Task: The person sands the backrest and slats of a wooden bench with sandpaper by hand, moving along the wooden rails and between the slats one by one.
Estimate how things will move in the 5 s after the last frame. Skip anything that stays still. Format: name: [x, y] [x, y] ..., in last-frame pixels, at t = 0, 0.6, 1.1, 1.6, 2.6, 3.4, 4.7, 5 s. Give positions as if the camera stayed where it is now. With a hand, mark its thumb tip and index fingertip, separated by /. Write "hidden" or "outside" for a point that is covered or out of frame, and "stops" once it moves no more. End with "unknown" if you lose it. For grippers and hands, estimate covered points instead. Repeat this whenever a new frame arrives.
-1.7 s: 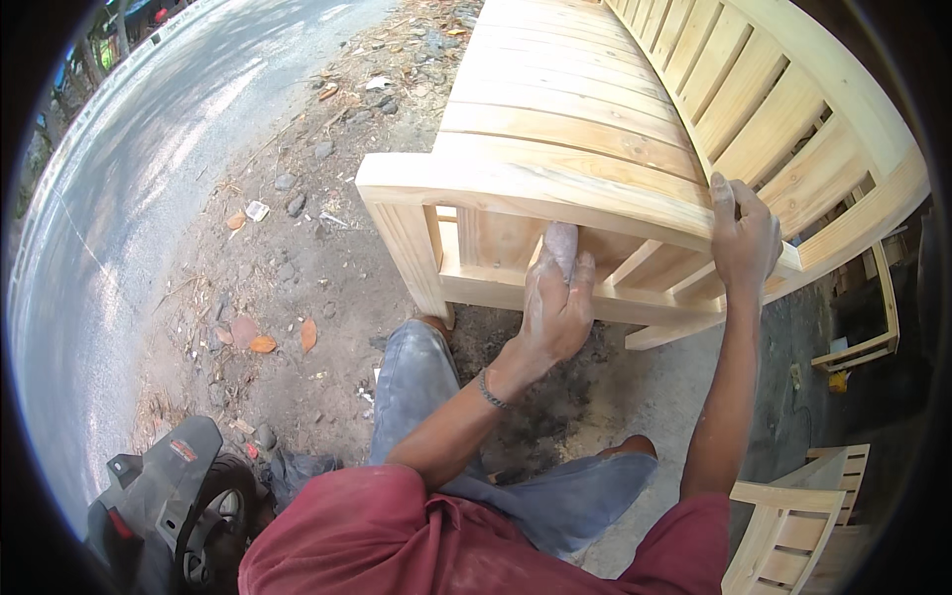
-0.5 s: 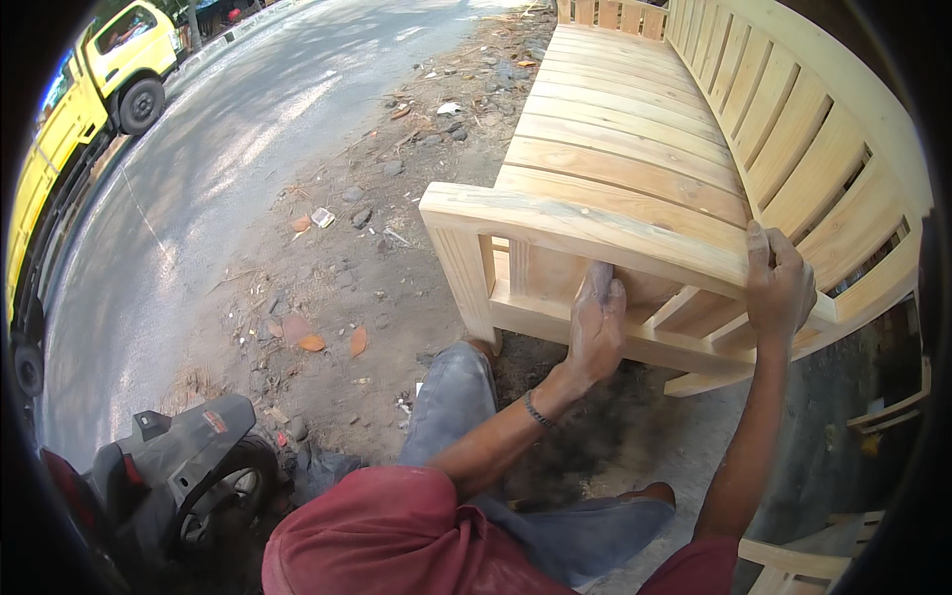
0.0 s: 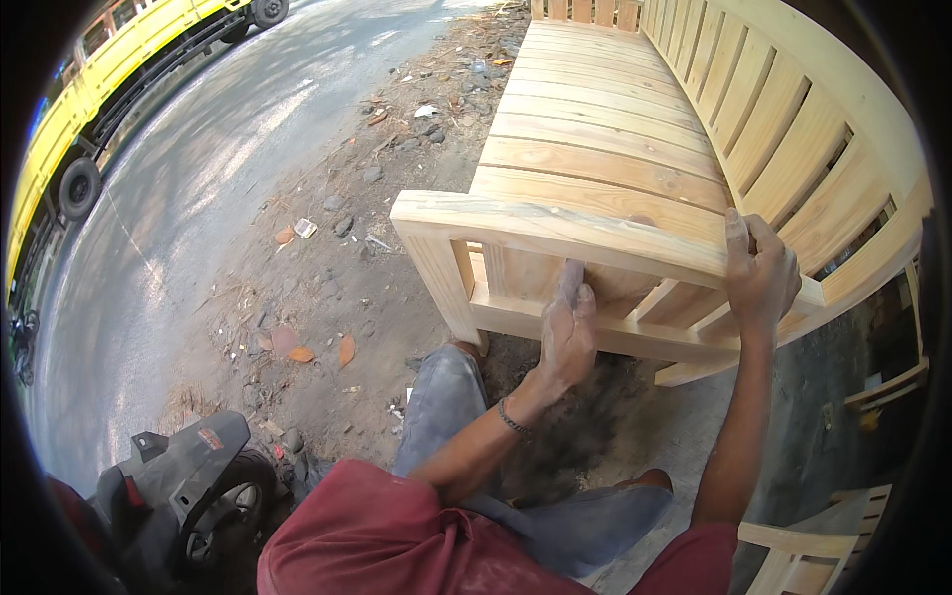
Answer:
folded grey-purple sandpaper: [573, 280] [571, 283] [559, 292] [583, 277] [597, 274] [583, 314] [641, 454] [630, 448]
left hand: [580, 288]/[575, 250] [583, 290]/[573, 249] [591, 278]/[577, 236] [601, 286]/[586, 236] [604, 298]/[589, 253] [602, 350]/[597, 310] [596, 312]/[565, 272] [612, 285]/[591, 241]
right hand: [728, 213]/[735, 236] [725, 210]/[734, 235] [720, 210]/[733, 244] [733, 204]/[741, 228] [743, 202]/[748, 224] [754, 209]/[751, 232] [654, 466]/[653, 461] [641, 459]/[638, 457]

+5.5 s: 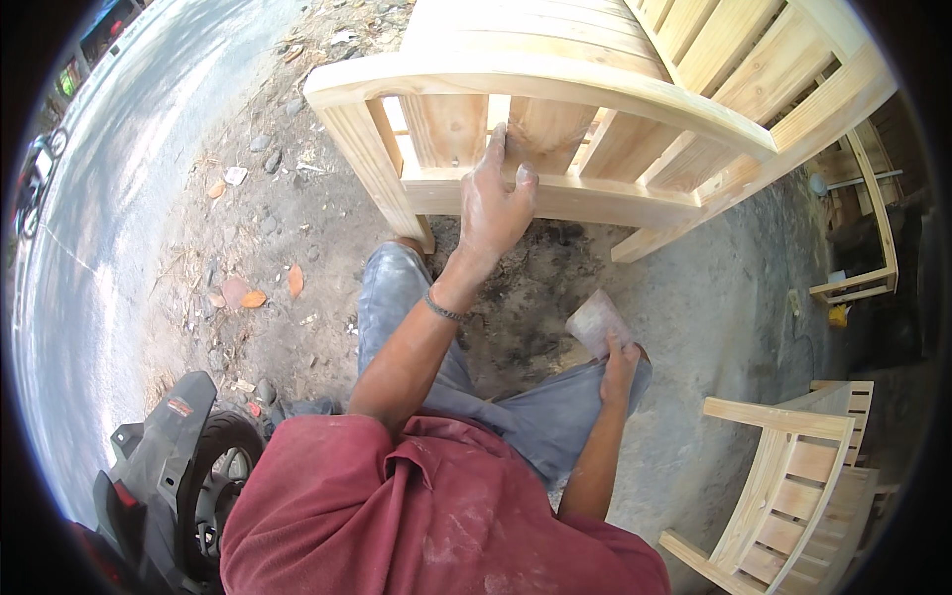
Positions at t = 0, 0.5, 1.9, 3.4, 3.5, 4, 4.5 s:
folded grey-purple sandpaper: [598, 324] [599, 325] [609, 153] [603, 140] [594, 151] [604, 142] [590, 156]
left hand: [523, 169]/[498, 128] [544, 118]/[514, 75] [635, 179]/[607, 135] [624, 148]/[597, 100] [618, 161]/[590, 116] [623, 147]/[596, 102] [606, 179]/[580, 127]
right hand: [611, 330]/[607, 338] [612, 332]/[605, 339] [706, 66]/[709, 50] [671, 71]/[683, 90] [670, 68]/[683, 88] stops

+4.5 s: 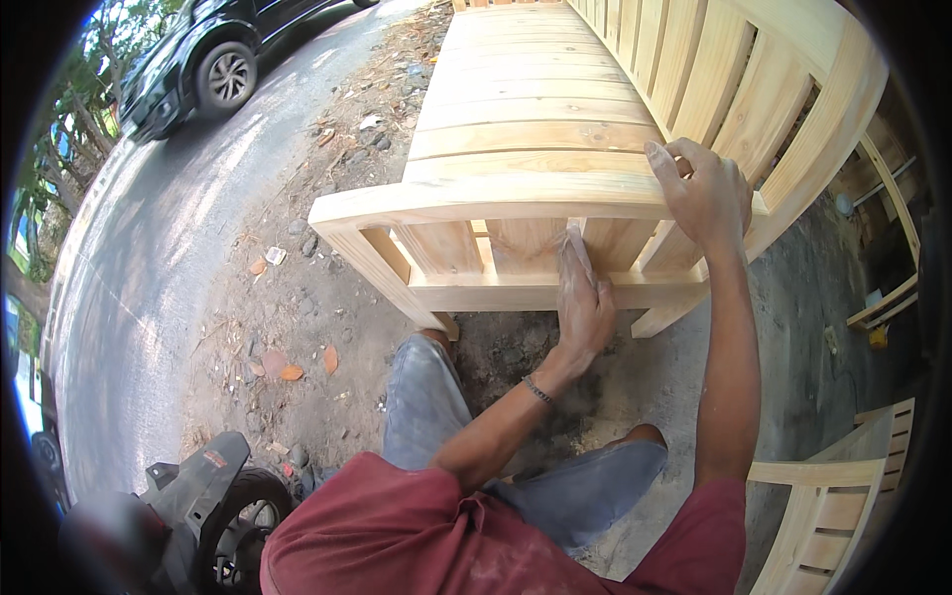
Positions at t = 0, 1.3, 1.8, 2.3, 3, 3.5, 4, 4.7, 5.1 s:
folded grey-purple sandpaper: [580, 250] [589, 245] [583, 244] [577, 248] [589, 250] [581, 250] [600, 240] [598, 240] [594, 245]
left hand: [599, 270]/[568, 223] [593, 263]/[568, 208] [593, 271]/[570, 216] [591, 270]/[570, 217] [593, 272]/[579, 221] [589, 269]/[576, 216] [602, 265]/[586, 213] stops

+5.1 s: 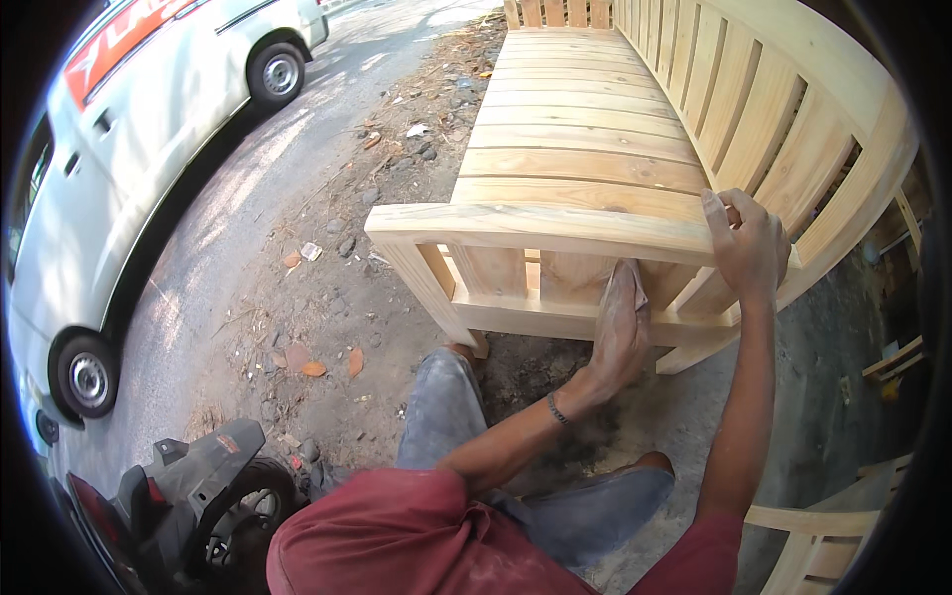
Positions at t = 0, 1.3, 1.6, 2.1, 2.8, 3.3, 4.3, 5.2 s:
left hand: [638, 300]/[629, 249] [627, 307]/[618, 257] [627, 303]/[623, 253] [632, 300]/[626, 250] [630, 304]/[633, 253] [628, 307]/[620, 258] stops

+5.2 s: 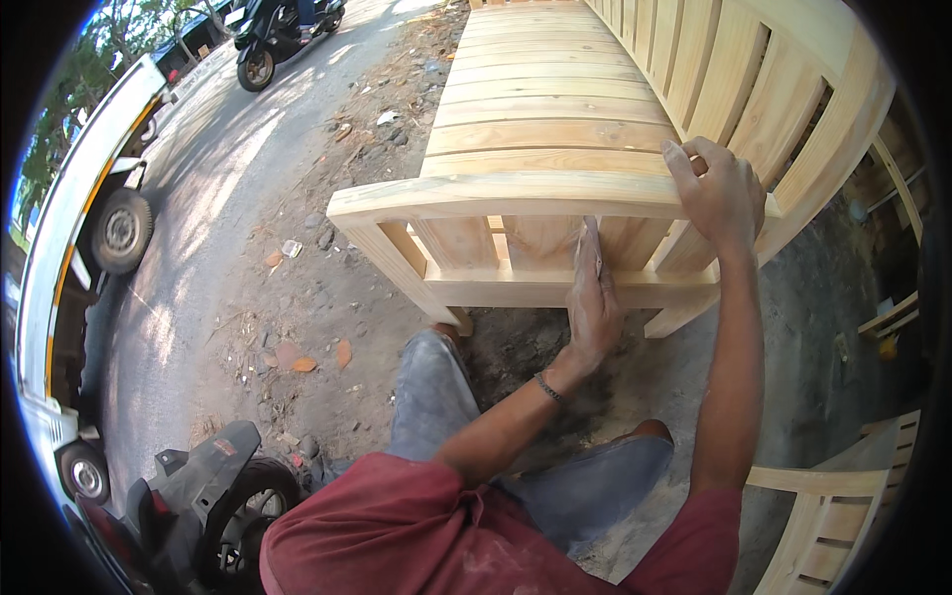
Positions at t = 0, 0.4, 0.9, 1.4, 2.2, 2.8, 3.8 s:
folded grey-purple sandpaper: [593, 242] [631, 364] [654, 256] [657, 261] [659, 241] [664, 237] [685, 233]
left hand: [605, 264]/[588, 223] [609, 379]/[627, 358] [653, 297]/[652, 259] [666, 300]/[658, 259] [670, 278]/[657, 241] [676, 258]/[666, 214] [694, 250]/[672, 207]
right hand: [668, 148]/[686, 161] [694, 169]/[702, 159] [627, 401]/[635, 393] [589, 416]/[601, 406] [572, 419]/[586, 411] [557, 428]/[574, 416] [835, 80]/[848, 77]

